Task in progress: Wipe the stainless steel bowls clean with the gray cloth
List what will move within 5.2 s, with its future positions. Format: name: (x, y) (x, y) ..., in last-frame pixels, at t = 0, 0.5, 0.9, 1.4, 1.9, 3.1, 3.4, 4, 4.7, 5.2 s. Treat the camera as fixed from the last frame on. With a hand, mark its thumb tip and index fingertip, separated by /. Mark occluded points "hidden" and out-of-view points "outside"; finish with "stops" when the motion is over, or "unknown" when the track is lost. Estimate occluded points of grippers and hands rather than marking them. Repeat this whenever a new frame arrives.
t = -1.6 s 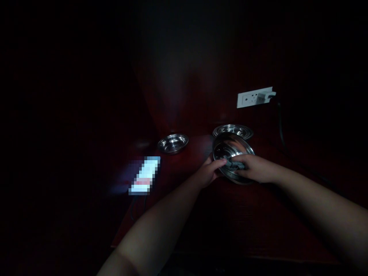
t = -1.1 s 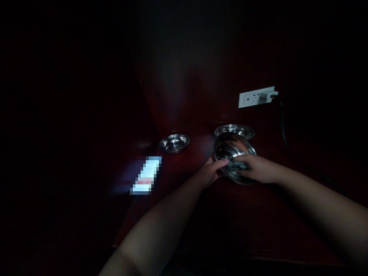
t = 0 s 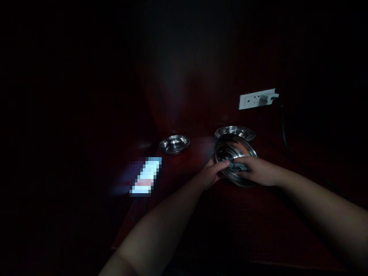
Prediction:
left hand: (229, 163)/(228, 153) (229, 162)/(228, 151) (235, 169)/(227, 151) (234, 169)/(227, 152) (234, 168)/(227, 152) (233, 168)/(227, 152) (234, 168)/(228, 152) (232, 163)/(228, 152) unknown
right hand: (237, 173)/(233, 172) (236, 173)/(232, 171) (235, 172)/(231, 170) (235, 173)/(231, 170) (235, 173)/(231, 171) (235, 172)/(230, 169) (236, 172)/(231, 169) (235, 169)/(230, 164) (234, 171)/(232, 170) (236, 169)/(234, 167)

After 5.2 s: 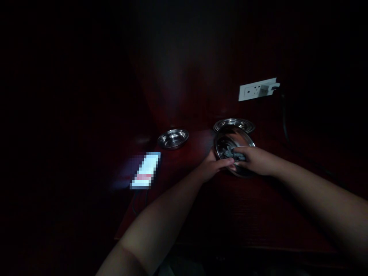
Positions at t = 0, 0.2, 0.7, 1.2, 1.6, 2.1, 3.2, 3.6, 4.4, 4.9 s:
gray cloth: (235, 155) (235, 154) (234, 155) (236, 155) (236, 154) (236, 149) (231, 156) (230, 158) (235, 144) (233, 154)
left hand: (235, 162)/(229, 146) (234, 160)/(228, 146) (235, 162)/(225, 142) (235, 162)/(226, 144) (235, 162)/(227, 144) (230, 158)/(229, 146) (218, 146)/(228, 145) (216, 144)/(234, 148) (233, 165)/(232, 149) (234, 163)/(232, 150)
right hand: (235, 163)/(233, 160) (235, 161)/(232, 158) (233, 164)/(231, 162) (233, 165)/(232, 163) (233, 162)/(229, 157) (236, 155)/(232, 150) (229, 165)/(224, 161) (228, 166)/(223, 165) (237, 151)/(231, 141) (240, 164)/(232, 161)

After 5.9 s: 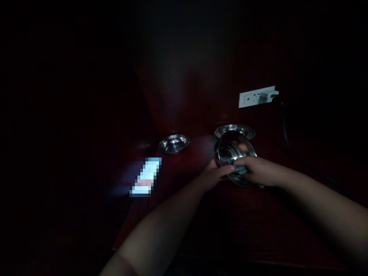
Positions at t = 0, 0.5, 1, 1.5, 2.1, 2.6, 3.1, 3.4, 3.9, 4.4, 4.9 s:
left hand: (236, 169)/(233, 156) (234, 167)/(228, 153) (234, 166)/(227, 151) (234, 165)/(227, 151) (234, 165)/(228, 151) (232, 165)/(228, 152) (232, 164)/(228, 151) stops
right hand: (245, 175)/(234, 176) (246, 173)/(231, 172) (242, 174)/(229, 170) (243, 174)/(229, 170) (243, 174)/(230, 171) stops

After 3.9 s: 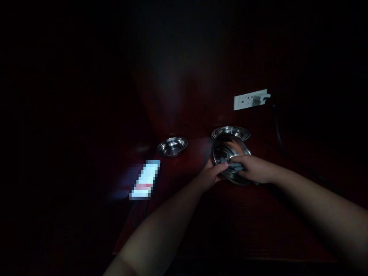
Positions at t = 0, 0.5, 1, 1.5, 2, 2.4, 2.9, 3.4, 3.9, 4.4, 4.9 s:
gray cloth: (233, 166) (232, 165) (232, 166) (230, 155) (233, 165) (234, 169) (234, 167) (234, 154) (233, 169) stops
right hand: (239, 172)/(231, 171) (240, 172)/(229, 171) (239, 172)/(229, 171) (237, 158)/(230, 154) (238, 172)/(231, 168) (237, 177)/(227, 172) (241, 175)/(230, 171) (242, 161)/(233, 157) (241, 175)/(232, 173) stops

